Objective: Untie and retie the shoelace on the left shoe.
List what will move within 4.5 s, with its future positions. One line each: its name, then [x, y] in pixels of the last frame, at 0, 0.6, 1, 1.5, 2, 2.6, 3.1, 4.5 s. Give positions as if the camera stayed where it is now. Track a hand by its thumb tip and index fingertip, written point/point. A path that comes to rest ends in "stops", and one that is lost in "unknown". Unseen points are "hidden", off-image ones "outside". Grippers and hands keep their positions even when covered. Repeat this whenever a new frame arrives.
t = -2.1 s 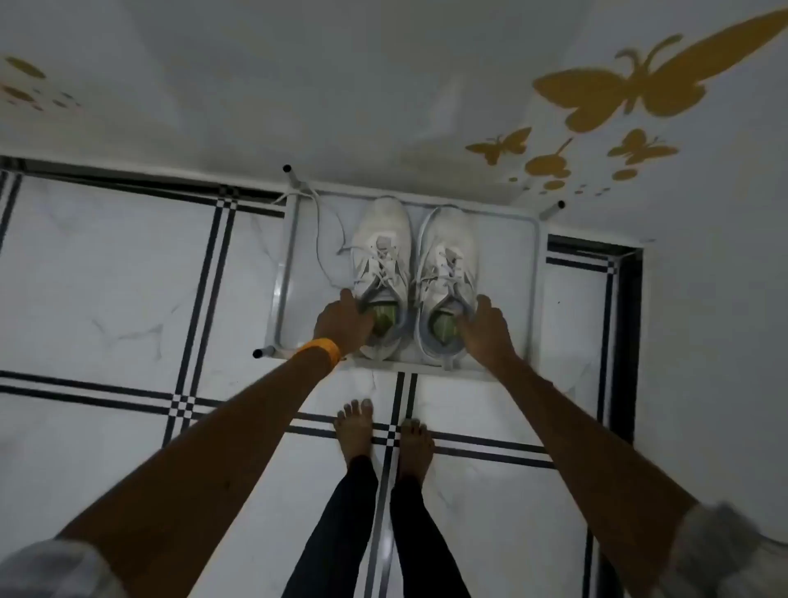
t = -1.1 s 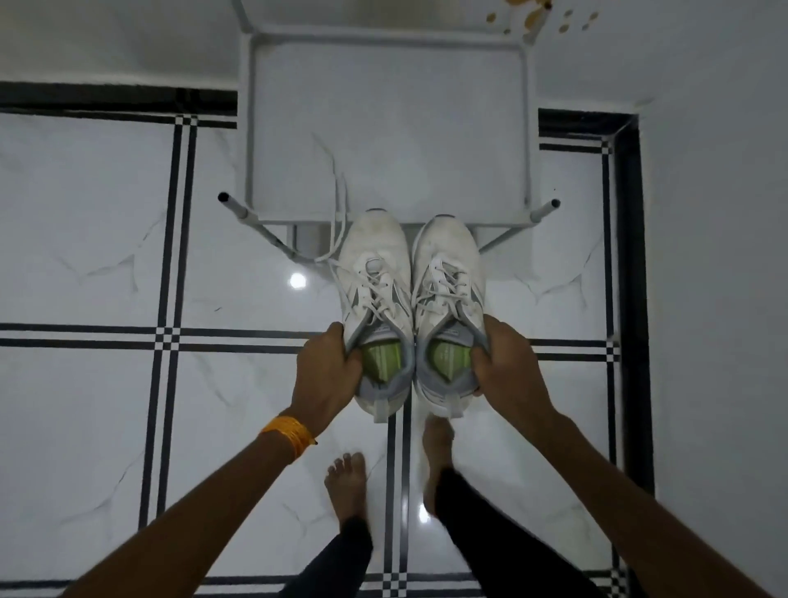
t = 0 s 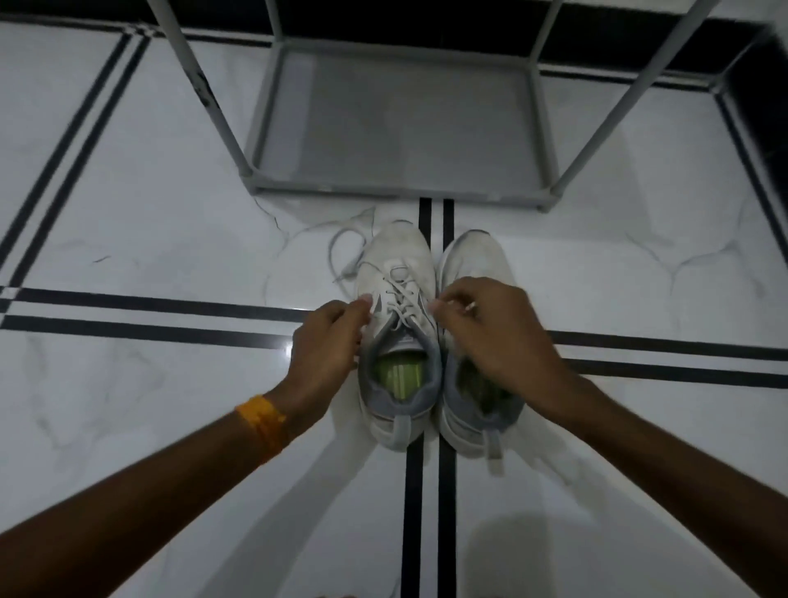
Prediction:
white sneaker with green insole: [399, 330] [402, 342] [401, 350] [399, 370] [400, 365] [400, 368] [399, 370] [396, 341]
left hand: [365, 295]/[373, 320] [350, 306]/[356, 303] [353, 291]/[360, 296] [443, 246]/[435, 246] [444, 220]/[439, 237] [421, 235]/[422, 218] [436, 252]/[431, 281] [323, 309]/[321, 300]
right hand: [433, 301]/[438, 309] [450, 313]/[450, 315] [445, 303]/[437, 310] [440, 141]/[419, 153] [440, 265]/[423, 205] [460, 132]/[459, 131] [450, 238]/[436, 229] [554, 290]/[541, 291]

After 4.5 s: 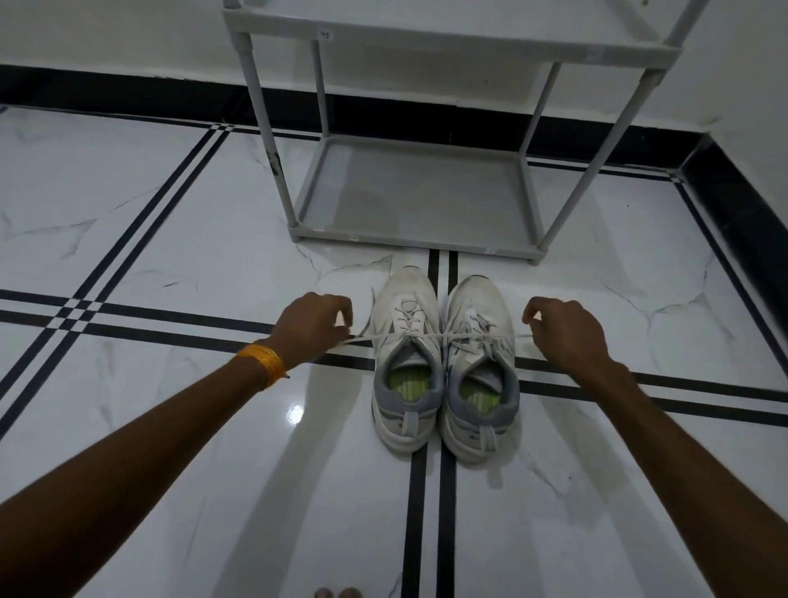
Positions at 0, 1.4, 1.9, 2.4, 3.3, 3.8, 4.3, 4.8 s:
left hand: [348, 327]/[347, 321] [382, 337]/[370, 350] [402, 301]/[408, 313] [411, 315]/[419, 309] [419, 318]/[407, 321] [416, 313]/[409, 317] [423, 323]/[419, 314] [413, 313]/[407, 314]
right hand: [538, 320]/[528, 322] [441, 346]/[448, 348] [422, 311]/[413, 304] [418, 327]/[415, 304] [426, 326]/[419, 317] [423, 323]/[418, 300] [428, 325]/[420, 324] [422, 319]/[426, 315]

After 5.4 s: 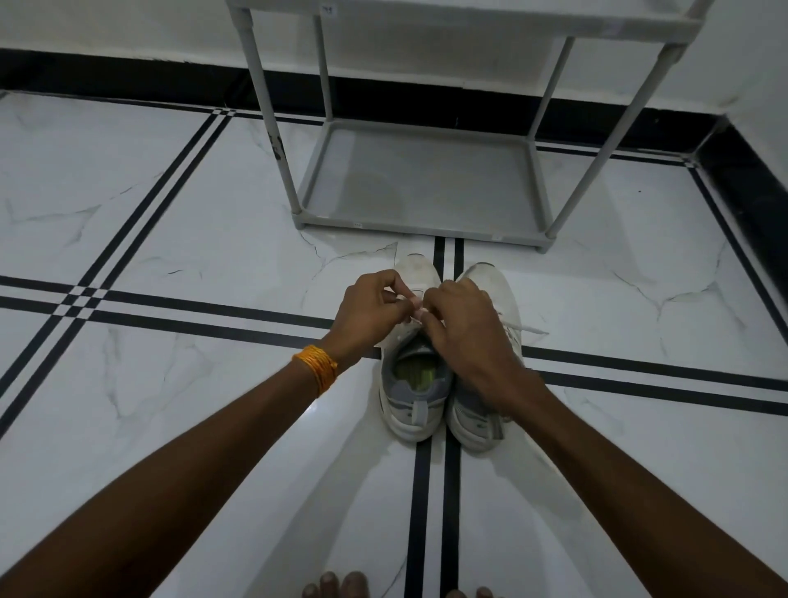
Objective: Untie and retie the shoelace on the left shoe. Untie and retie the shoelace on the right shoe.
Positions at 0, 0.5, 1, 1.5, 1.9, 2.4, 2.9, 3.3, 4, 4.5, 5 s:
white sneaker with green insole: [414, 346] [408, 343] [411, 345] [415, 345] [415, 346] [413, 351] [408, 345] [408, 350] [378, 349] stops
left hand: [419, 296]/[409, 298] [382, 298]/[376, 304] [384, 303]/[374, 308] [371, 316]/[380, 310] [358, 314]/[359, 318] [414, 326]/[420, 311] [400, 305]/[394, 314] [379, 309]/[374, 311] [439, 311]/[441, 298] [458, 329]/[454, 334] [474, 352]/[450, 352]
right hand: [422, 307]/[427, 312] [463, 342]/[469, 358] [468, 340]/[479, 358] [467, 325]/[478, 348] [476, 337]/[488, 350] [412, 340]/[419, 313] [433, 330]/[437, 351] [441, 351]/[440, 345] [488, 342]/[501, 342] [498, 328]/[494, 340] [508, 329]/[509, 336]

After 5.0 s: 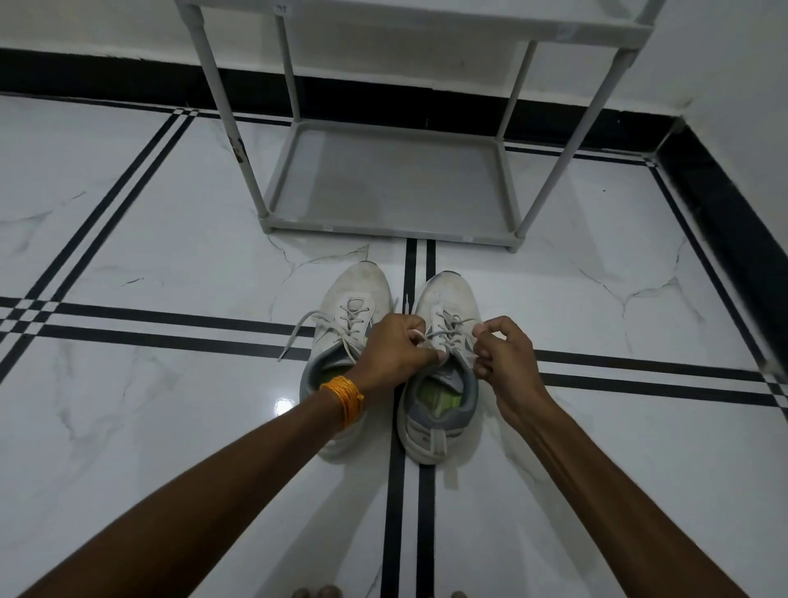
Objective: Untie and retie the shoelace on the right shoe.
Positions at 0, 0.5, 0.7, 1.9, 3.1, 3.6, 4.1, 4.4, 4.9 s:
left hand: [444, 355]/[420, 356] [447, 354]/[420, 356] [446, 359]/[417, 362] [486, 225]/[463, 253] [475, 247]/[461, 272] [469, 242]/[451, 260] [351, 296]/[348, 290] [437, 351]/[440, 340] [423, 344]/[412, 345]
right hand: [477, 330]/[478, 338] [456, 358]/[468, 362] [456, 364]/[464, 370] [484, 254]/[476, 230] [502, 248]/[511, 232] [483, 264]/[490, 274] [523, 371]/[526, 364] [447, 368]/[458, 367] [481, 355]/[472, 354]

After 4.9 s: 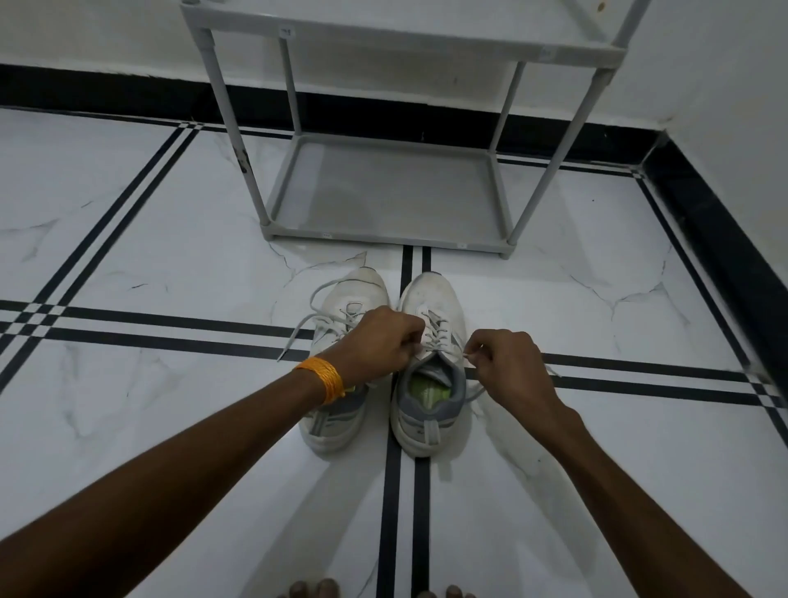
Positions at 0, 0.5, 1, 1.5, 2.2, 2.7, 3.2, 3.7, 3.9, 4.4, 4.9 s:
left hand: [419, 345]/[409, 346] [403, 338]/[398, 344] [442, 306]/[445, 324] [448, 320]/[436, 318] [450, 321]/[439, 325] [443, 330]/[451, 323] [444, 319]/[448, 332] [392, 317]/[404, 305] [388, 315]/[397, 303] [390, 314]/[392, 298] [431, 344]/[428, 339]
right hand: [475, 355]/[466, 355] [471, 350]/[482, 373] [455, 311]/[447, 299] [456, 325]/[453, 315] [448, 334]/[447, 321] [454, 330]/[451, 332] [444, 337]/[455, 333] [486, 367]/[499, 380] [483, 372]/[497, 386] [487, 378]/[498, 387] [459, 347]/[462, 351]

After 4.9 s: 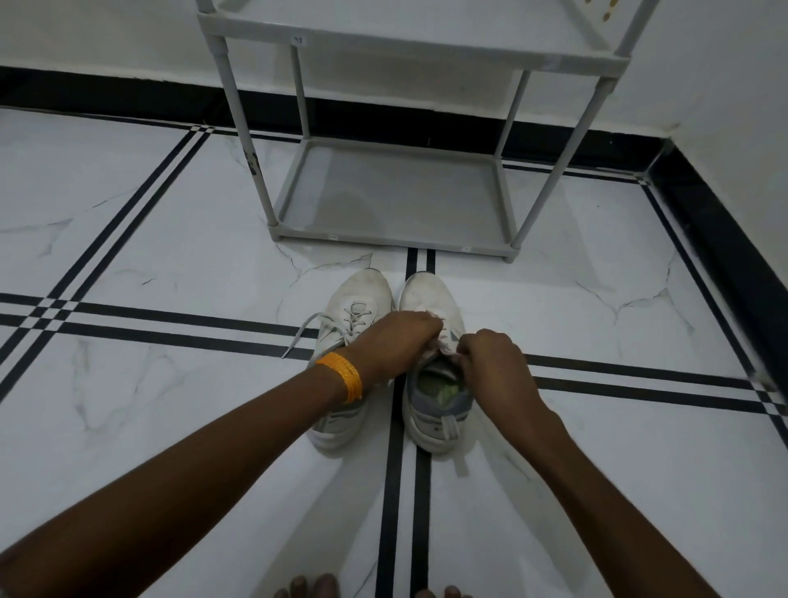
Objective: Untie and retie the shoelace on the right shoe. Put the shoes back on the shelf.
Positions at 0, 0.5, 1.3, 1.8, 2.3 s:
white sneaker with green insole: [348, 354] [348, 354] [348, 354] [362, 342] [379, 139]
white sneaker with green insole: [436, 363] [435, 363] [437, 370] [428, 352] [479, 195]
left hand: [432, 345]/[429, 340] [437, 320]/[409, 345] [406, 314]/[395, 294] [339, 352]/[335, 344] [341, 196]/[340, 170]
right hand: [460, 349]/[463, 353] [458, 363]/[459, 355] [469, 356]/[468, 347] [453, 360]/[453, 357] [532, 215]/[517, 209]

